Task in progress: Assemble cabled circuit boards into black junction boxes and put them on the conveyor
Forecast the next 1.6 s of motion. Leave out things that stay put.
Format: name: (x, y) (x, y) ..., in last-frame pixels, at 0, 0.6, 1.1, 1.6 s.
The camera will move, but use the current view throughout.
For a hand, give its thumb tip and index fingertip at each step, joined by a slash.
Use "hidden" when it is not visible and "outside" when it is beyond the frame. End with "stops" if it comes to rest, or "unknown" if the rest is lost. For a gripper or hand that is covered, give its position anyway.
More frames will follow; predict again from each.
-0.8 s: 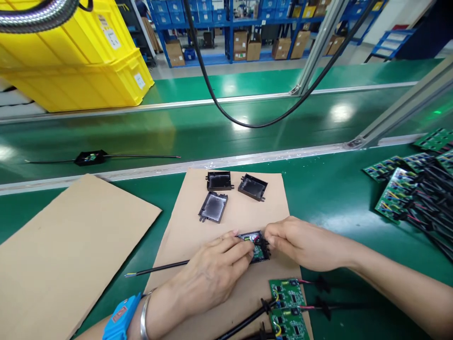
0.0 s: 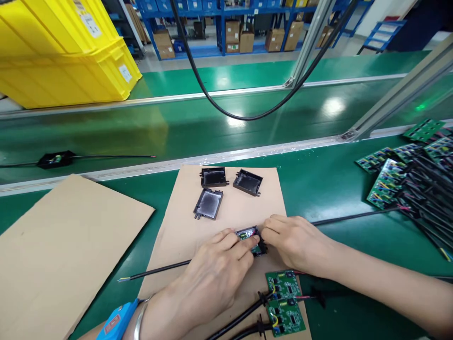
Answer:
black junction box with cabled circuit board: (251, 242) (247, 248) (225, 137) (214, 140)
left hand: (237, 268)/(250, 261) (216, 263)/(219, 251) (202, 146)/(204, 142) (221, 186)/(219, 169)
right hand: (275, 237)/(270, 246) (294, 232)/(287, 228) (264, 134)/(260, 133) (258, 203)/(250, 202)

